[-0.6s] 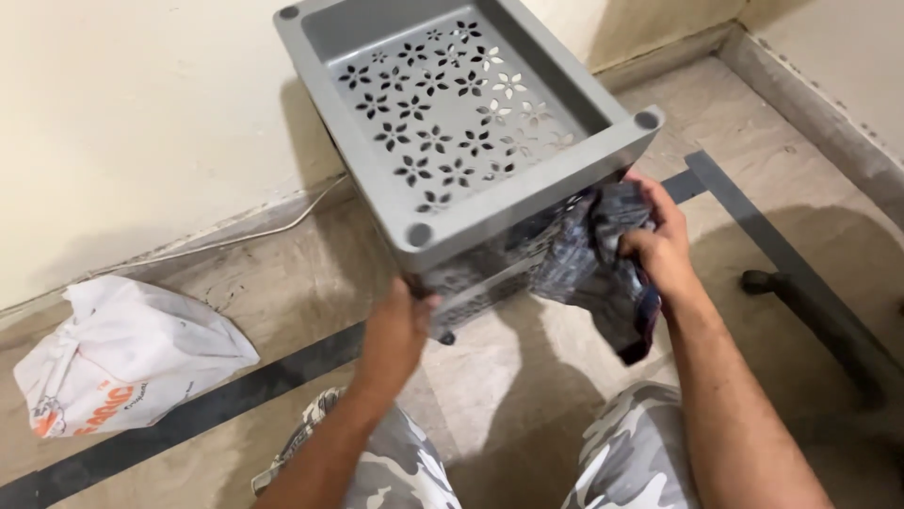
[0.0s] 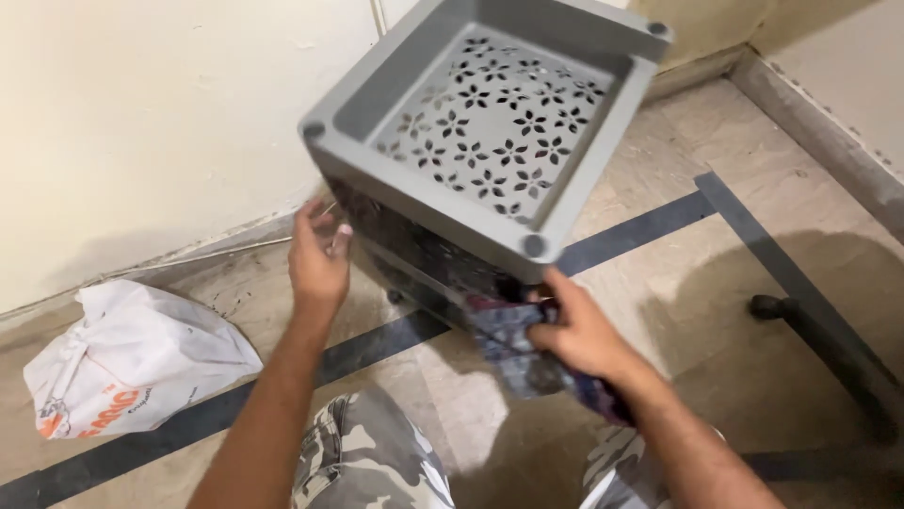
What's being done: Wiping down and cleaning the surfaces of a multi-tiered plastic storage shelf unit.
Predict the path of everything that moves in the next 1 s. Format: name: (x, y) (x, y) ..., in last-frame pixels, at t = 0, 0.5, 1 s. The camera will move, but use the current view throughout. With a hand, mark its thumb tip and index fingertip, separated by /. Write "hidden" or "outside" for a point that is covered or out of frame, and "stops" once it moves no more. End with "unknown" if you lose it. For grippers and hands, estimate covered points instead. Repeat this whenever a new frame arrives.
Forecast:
gray plastic tiered shelf unit: (473, 163) (517, 123) (518, 104)
dark patterned cleaning cloth: (534, 353) (645, 196) (637, 167)
left hand: (346, 232)/(317, 203) (458, 199)/(427, 126) (458, 162)/(456, 94)
right hand: (530, 349)/(513, 292) (651, 120)/(760, 73) (629, 97)/(709, 28)

